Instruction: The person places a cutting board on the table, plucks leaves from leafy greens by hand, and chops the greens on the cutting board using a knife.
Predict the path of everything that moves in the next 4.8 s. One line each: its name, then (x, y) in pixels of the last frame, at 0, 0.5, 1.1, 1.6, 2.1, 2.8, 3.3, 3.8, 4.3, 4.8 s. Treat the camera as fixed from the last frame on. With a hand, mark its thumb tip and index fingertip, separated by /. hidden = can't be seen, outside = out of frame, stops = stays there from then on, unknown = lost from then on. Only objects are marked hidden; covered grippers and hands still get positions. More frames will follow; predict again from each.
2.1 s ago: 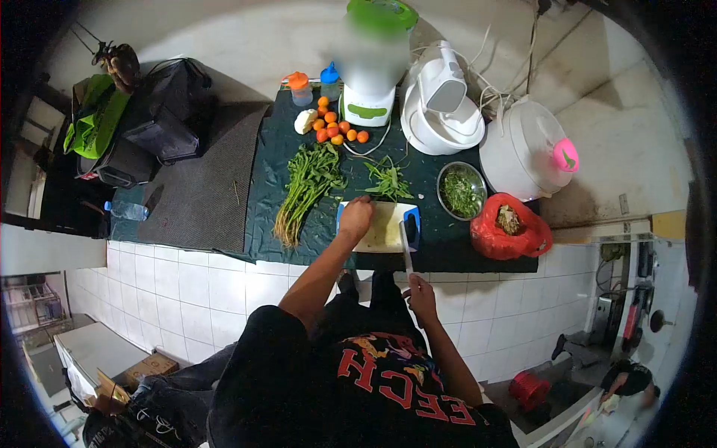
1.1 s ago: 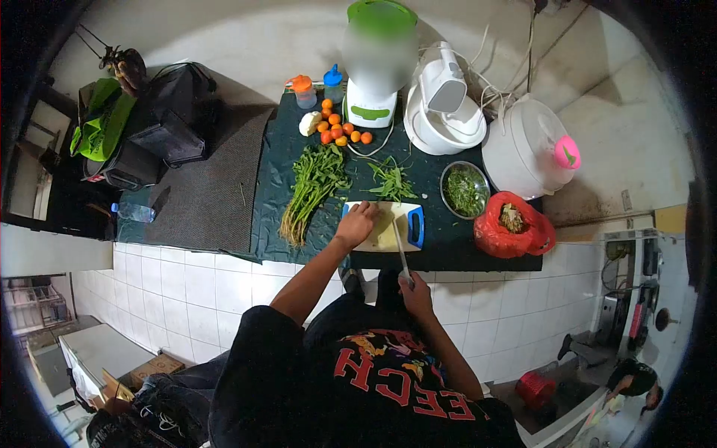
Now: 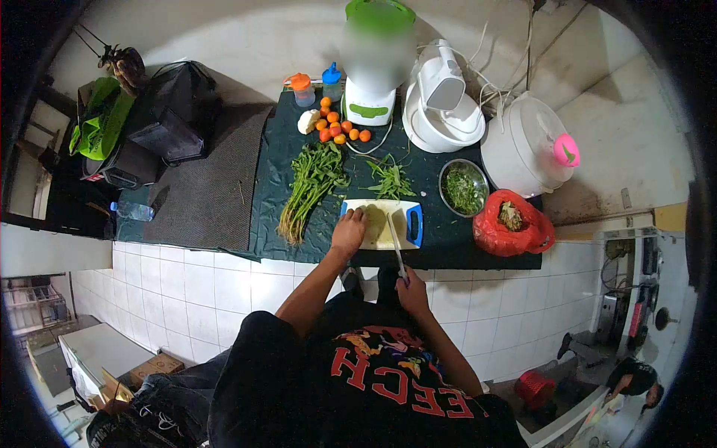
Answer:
kitchen knife: (397, 245) (394, 239) (399, 247) (398, 245) (398, 236) (395, 233) (392, 232) (392, 231) (390, 229) (389, 227)
thin green stems: (365, 211) (365, 221) (372, 225) (380, 222) stops
left hand: (360, 223)/(363, 216) (360, 234)/(364, 223) (367, 232)/(369, 228) (375, 232)/(376, 224) stops
right hand: (400, 276)/(403, 263) (401, 262)/(400, 251) (404, 269)/(407, 257) (405, 272)/(407, 262) (406, 270)/(409, 249) (399, 267)/(402, 243) (394, 265)/(398, 242) (395, 266)/(399, 243) (392, 260)/(396, 236) (391, 253)/(395, 230)

